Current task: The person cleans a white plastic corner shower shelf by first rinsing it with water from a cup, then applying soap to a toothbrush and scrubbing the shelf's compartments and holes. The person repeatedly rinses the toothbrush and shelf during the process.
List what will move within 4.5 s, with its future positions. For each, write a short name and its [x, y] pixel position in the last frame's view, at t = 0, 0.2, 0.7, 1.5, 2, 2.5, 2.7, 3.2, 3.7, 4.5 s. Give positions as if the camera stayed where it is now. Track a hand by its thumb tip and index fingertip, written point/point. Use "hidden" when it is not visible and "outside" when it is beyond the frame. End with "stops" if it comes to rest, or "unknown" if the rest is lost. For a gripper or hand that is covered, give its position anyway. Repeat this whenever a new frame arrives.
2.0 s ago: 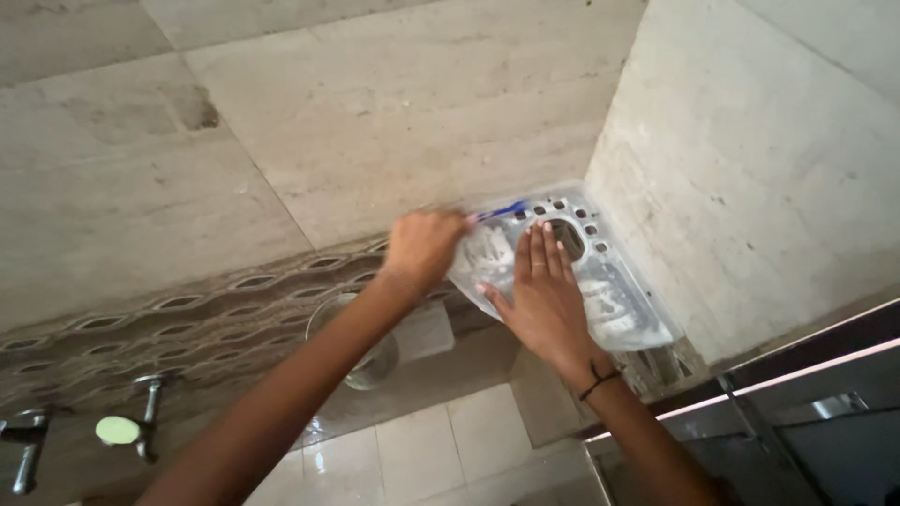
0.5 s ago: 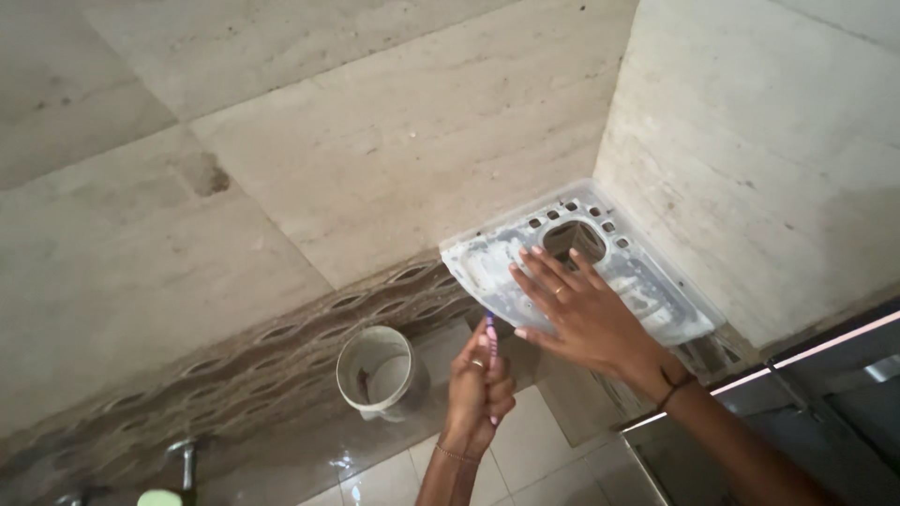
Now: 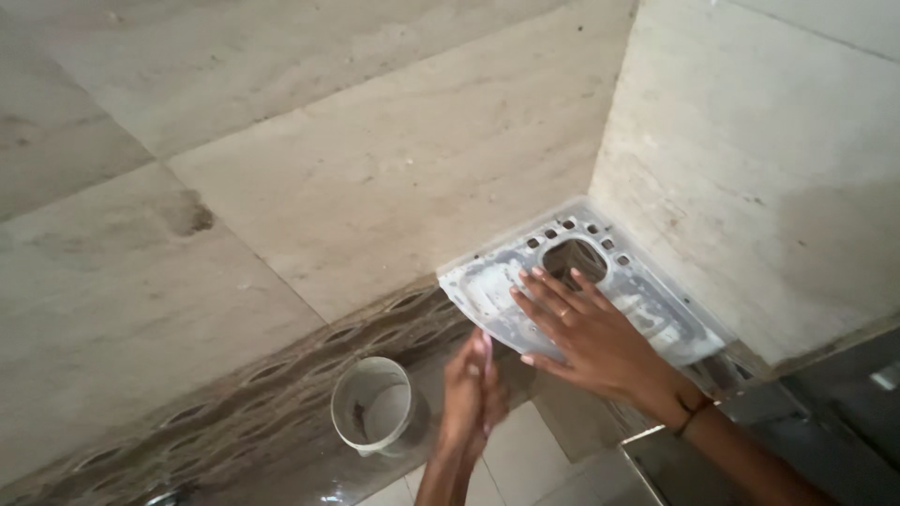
blue and pink toothbrush: [488, 351] [493, 357] [503, 366] [495, 366] [523, 382] [596, 406] [606, 408] [623, 389] [612, 394] [501, 352]
left hand: [478, 352]/[497, 339] [484, 351]/[502, 345] [500, 357]/[510, 360] [490, 375]/[503, 367] [522, 383]/[538, 390] [576, 407]/[588, 411] [601, 416]/[616, 411] [631, 406]/[642, 390] [607, 391]/[617, 372] [501, 349]/[515, 367]
right hand: [526, 361]/[516, 291] [528, 358]/[517, 288] [527, 361]/[547, 271] [555, 296]/[541, 265] [577, 282]/[543, 271] [603, 266]/[540, 273] [615, 267]/[549, 267] [674, 297]/[609, 278] [661, 320]/[614, 292] [656, 329]/[617, 303]

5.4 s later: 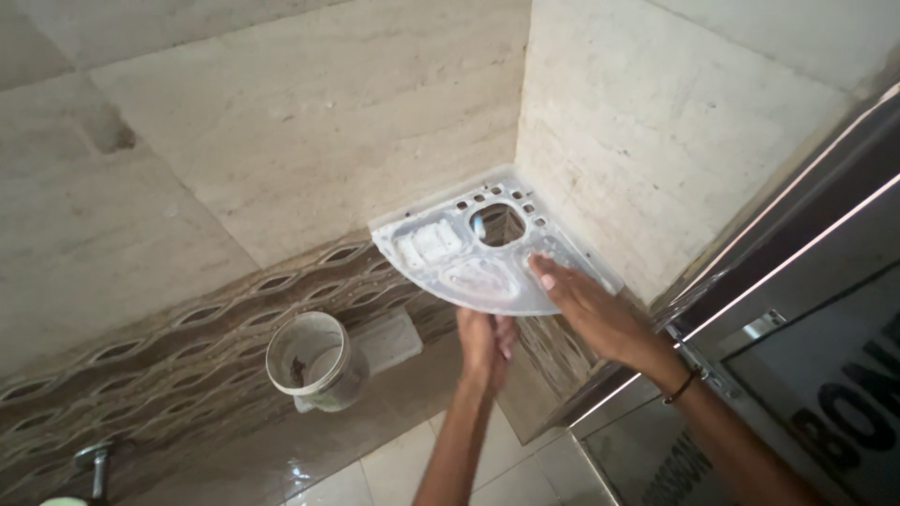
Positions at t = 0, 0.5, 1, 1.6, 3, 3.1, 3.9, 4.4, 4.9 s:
blue and pink toothbrush: [496, 306] [495, 324] [454, 305] [402, 280] [404, 311] [399, 297] [553, 331] [432, 296] [352, 451]
left hand: [481, 293]/[494, 301] [479, 298]/[486, 302] [437, 278]/[444, 288] [391, 295]/[415, 298] [408, 372]/[415, 318] [404, 359]/[406, 310] [540, 380]/[543, 331] [441, 339]/[438, 297] [369, 457]/[367, 438]
right hand: [550, 281]/[538, 255] [551, 285]/[537, 258] [532, 306]/[537, 258] [528, 309]/[532, 258] [565, 281]/[544, 251] [567, 280]/[545, 250] [595, 242]/[553, 234] [585, 250]/[550, 241] [431, 366]/[415, 348]

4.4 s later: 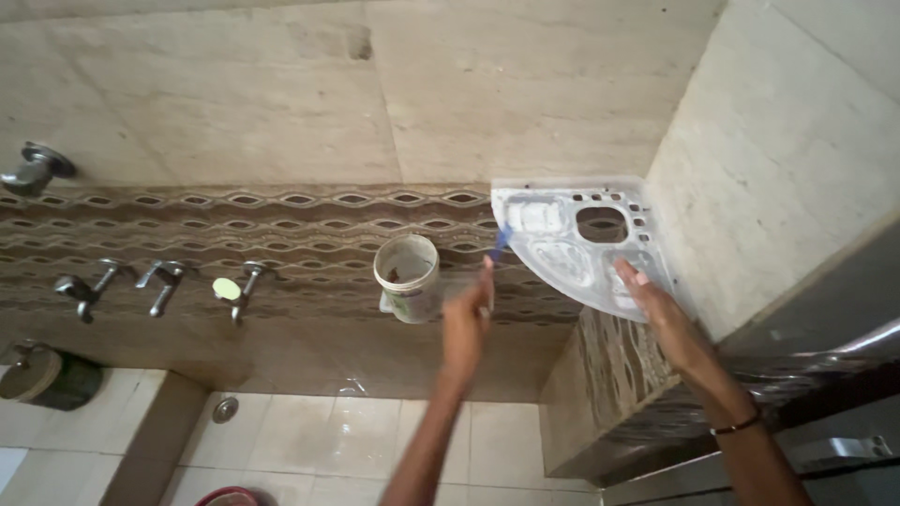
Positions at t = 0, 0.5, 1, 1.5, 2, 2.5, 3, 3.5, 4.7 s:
blue and pink toothbrush: [491, 259] [375, 342] [280, 317] [328, 286] [356, 307] [356, 290] [352, 290] [361, 280] [391, 279]
white plastic tub with green label: [409, 277] [409, 277] [391, 275] [512, 200] [542, 198] hidden hidden hidden hidden
left hand: [483, 298]/[494, 260] [384, 352]/[390, 341] [284, 328]/[297, 324] [324, 303]/[330, 285] [332, 319]/[352, 303] [323, 297]/[349, 290] [330, 301]/[357, 284] [335, 294]/[353, 275] [356, 296]/[384, 277]
right hand: [645, 276]/[621, 261] [462, 313]/[458, 294] [417, 289]/[433, 259] [544, 223]/[574, 199] [558, 237]/[624, 238] [431, 306]/[427, 315] [429, 299]/[421, 308] [426, 301]/[423, 294] [430, 306]/[427, 298]

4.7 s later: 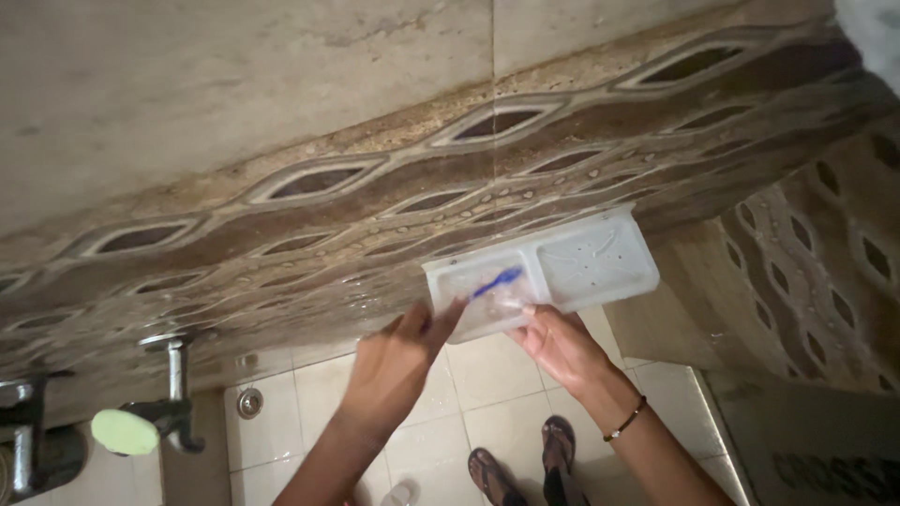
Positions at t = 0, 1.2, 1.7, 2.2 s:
blue and pink toothbrush: [467, 298] [459, 291] [464, 322] [476, 296]
left hand: [416, 347]/[454, 299] [409, 351]/[443, 297] [423, 362]/[460, 305] [434, 352]/[463, 300]

